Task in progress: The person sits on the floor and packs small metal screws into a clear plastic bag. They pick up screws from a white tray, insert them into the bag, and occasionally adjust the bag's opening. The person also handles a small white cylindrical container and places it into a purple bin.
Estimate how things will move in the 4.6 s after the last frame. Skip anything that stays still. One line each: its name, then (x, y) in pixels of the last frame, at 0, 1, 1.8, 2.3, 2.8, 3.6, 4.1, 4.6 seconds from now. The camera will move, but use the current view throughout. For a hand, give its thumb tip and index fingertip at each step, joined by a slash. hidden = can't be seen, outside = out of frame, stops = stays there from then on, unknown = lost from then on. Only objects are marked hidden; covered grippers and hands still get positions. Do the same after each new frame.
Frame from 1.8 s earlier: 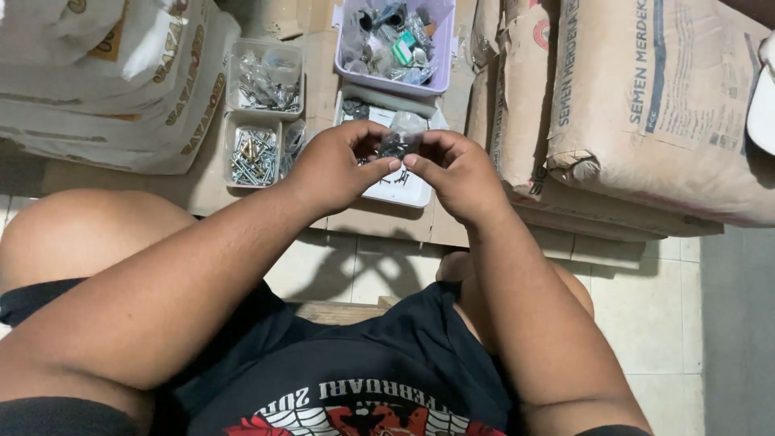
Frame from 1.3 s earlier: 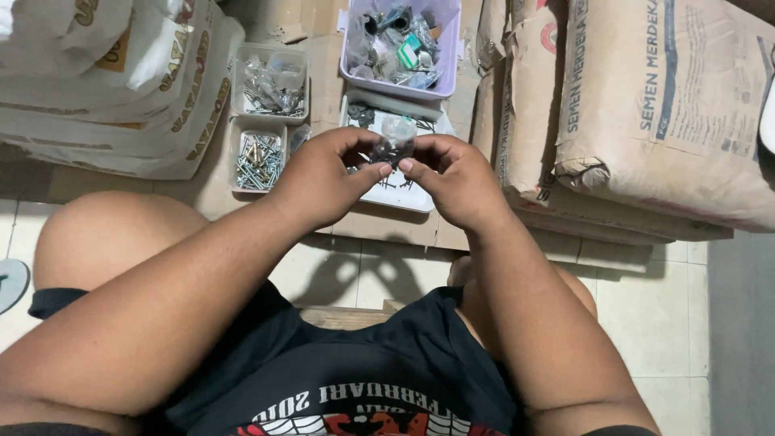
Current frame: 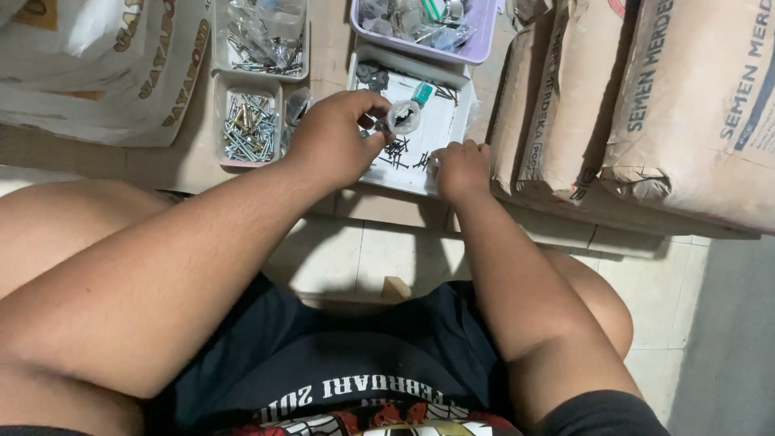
small clear plastic bag of screws: (401, 119) (409, 118) (403, 129) (413, 140) (423, 155) (425, 156) (403, 140) (370, 130)
small black screw: hidden hidden (429, 129) (434, 146) hidden hidden hidden hidden
left hand: (379, 137)/(387, 111) (384, 138)/(393, 111) (380, 134)/(390, 110) (390, 145)/(399, 122) (405, 164)/(410, 141) (412, 177)/(416, 143) (400, 156)/(393, 136) (353, 144)/(357, 119)
right hand: (448, 168)/(436, 161) (440, 163)/(432, 160) (435, 137)/(432, 143) (453, 146)/(443, 158) (439, 151)/(446, 163) (448, 155)/(444, 156) (457, 133)/(457, 132) (436, 164)/(439, 146)

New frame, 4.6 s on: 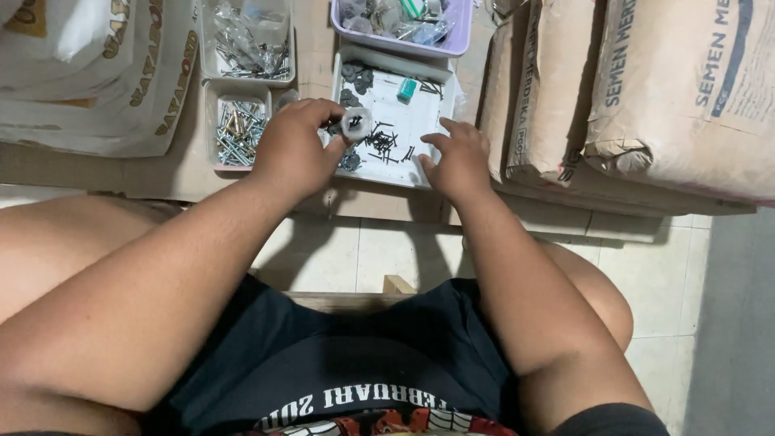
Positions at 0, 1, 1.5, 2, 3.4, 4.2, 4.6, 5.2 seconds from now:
small clear plastic bag of screws: (354, 124) (358, 125) (371, 123) (392, 116) (415, 135) (413, 133) (404, 119) (395, 113)
left hand: (338, 137)/(341, 113) (337, 136)/(344, 114) (351, 137)/(358, 113) (377, 128)/(383, 105) (399, 147)/(409, 123) (388, 144)/(396, 122) (389, 138)/(391, 119) (370, 129)/(377, 107)
right hand: (424, 157)/(426, 140) (422, 162)/(416, 154) (422, 159)/(423, 151) (426, 130)/(432, 128) (433, 134)/(433, 131) (452, 191)/(463, 185) (473, 360)/(487, 316) (544, 244)/(553, 236)

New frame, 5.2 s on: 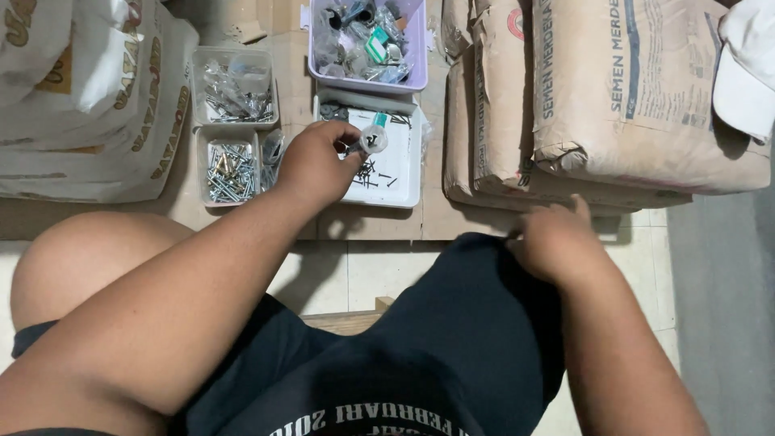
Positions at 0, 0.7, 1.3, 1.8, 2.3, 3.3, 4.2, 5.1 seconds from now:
small clear plastic bag of screws: (372, 140) (385, 147) (384, 148) (376, 153) (365, 148) (357, 157) (325, 141) (346, 146)
left hand: (352, 155)/(356, 136) (368, 158)/(373, 134) (373, 165)/(375, 138) (365, 156)/(356, 160) (348, 155)/(352, 159) (343, 173)/(348, 138) (309, 162)/(305, 129) (331, 165)/(328, 133)
right hand: (515, 243)/(522, 236) (398, 145)/(393, 148) (398, 138)/(400, 144) (388, 153)/(396, 158) (379, 147)/(382, 151) (368, 148)/(371, 146) (389, 172)/(386, 163) (382, 181)/(379, 178)

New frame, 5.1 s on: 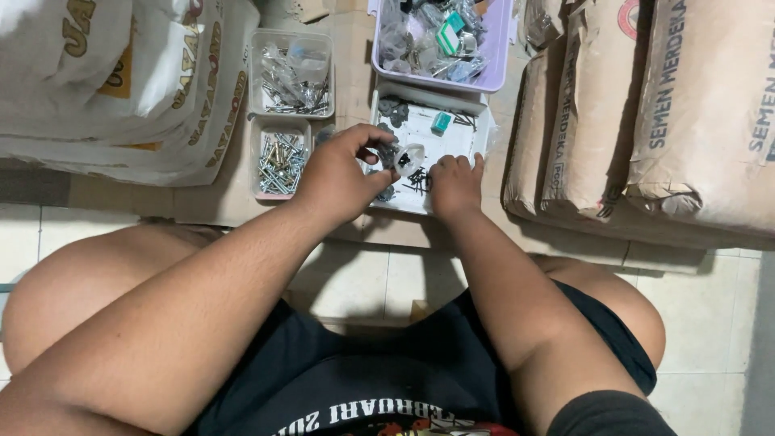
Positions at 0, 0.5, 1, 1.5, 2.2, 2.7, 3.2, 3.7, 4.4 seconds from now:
small clear plastic bag of screws: (406, 157) (410, 152) (423, 166) (431, 179) (433, 170) (431, 179) (427, 183) (431, 183) (426, 179)
small black screw: hidden (431, 157) (447, 169) (447, 179) hidden hidden hidden hidden hidden
left hand: (387, 176)/(388, 141) (394, 174)/(397, 138) (408, 180)/(410, 147) (416, 189)/(421, 158) (418, 192)/(419, 159) (419, 191)/(418, 163) (415, 200)/(421, 163) (419, 202)/(425, 164) (416, 193)/(424, 156)
right hand: (436, 182)/(433, 177) (439, 163)/(440, 160) (457, 175)/(458, 170) (455, 183)/(454, 179) (454, 176)/(457, 151) (454, 185)/(453, 167) (451, 180)/(445, 168) (455, 181)/(451, 174) (448, 175)/(446, 168)

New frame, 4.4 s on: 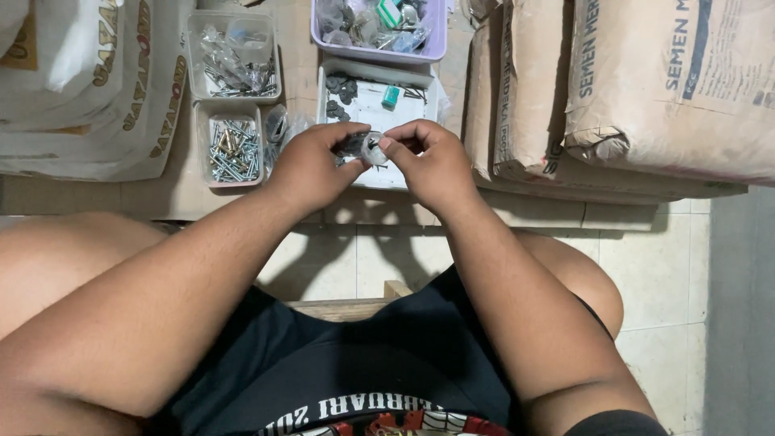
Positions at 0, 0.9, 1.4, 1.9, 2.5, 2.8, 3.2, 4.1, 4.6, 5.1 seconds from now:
small clear plastic bag of screws: (369, 148) (334, 135) (335, 124) (339, 130) (336, 129) (335, 127) (343, 127) (374, 118) (382, 118) (384, 137)
left hand: (361, 163)/(366, 126) (318, 148)/(323, 108) (319, 136)/(322, 98) (321, 144)/(327, 107) (322, 147)/(323, 110) (323, 146)/(322, 109) (329, 144)/(332, 106) (369, 138)/(366, 103) (376, 135)/(376, 100) (378, 155)/(388, 122)
right hand: (390, 141)/(388, 136) (378, 167)/(384, 153) (379, 161)/(385, 155) (379, 162)/(384, 159) (385, 170)/(389, 163) (390, 173)/(390, 165) (388, 170)/(393, 162) (393, 107)/(398, 110) (395, 125)/(403, 105) (392, 138)/(398, 132)

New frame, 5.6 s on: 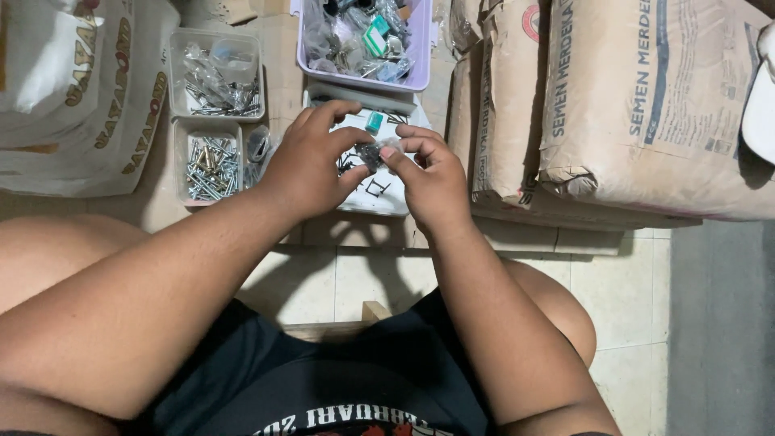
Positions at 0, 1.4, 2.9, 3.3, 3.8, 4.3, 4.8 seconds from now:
small clear plastic bag of screws: (377, 154) (363, 164) (360, 148) (344, 167) (318, 164) (329, 166) (339, 160)
left hand: (361, 168)/(368, 140) (350, 159)/(339, 164) (347, 152)/(348, 151) (332, 167)/(329, 168) (304, 158)/(302, 160) (314, 164)/(314, 161) (322, 156)/(323, 155)
right hand: (387, 151)/(392, 152) (380, 163)/(382, 164) (373, 153)/(369, 152) (358, 174)/(358, 173) (390, 162)/(393, 156) (383, 189)/(387, 183) (382, 186)/(375, 182)

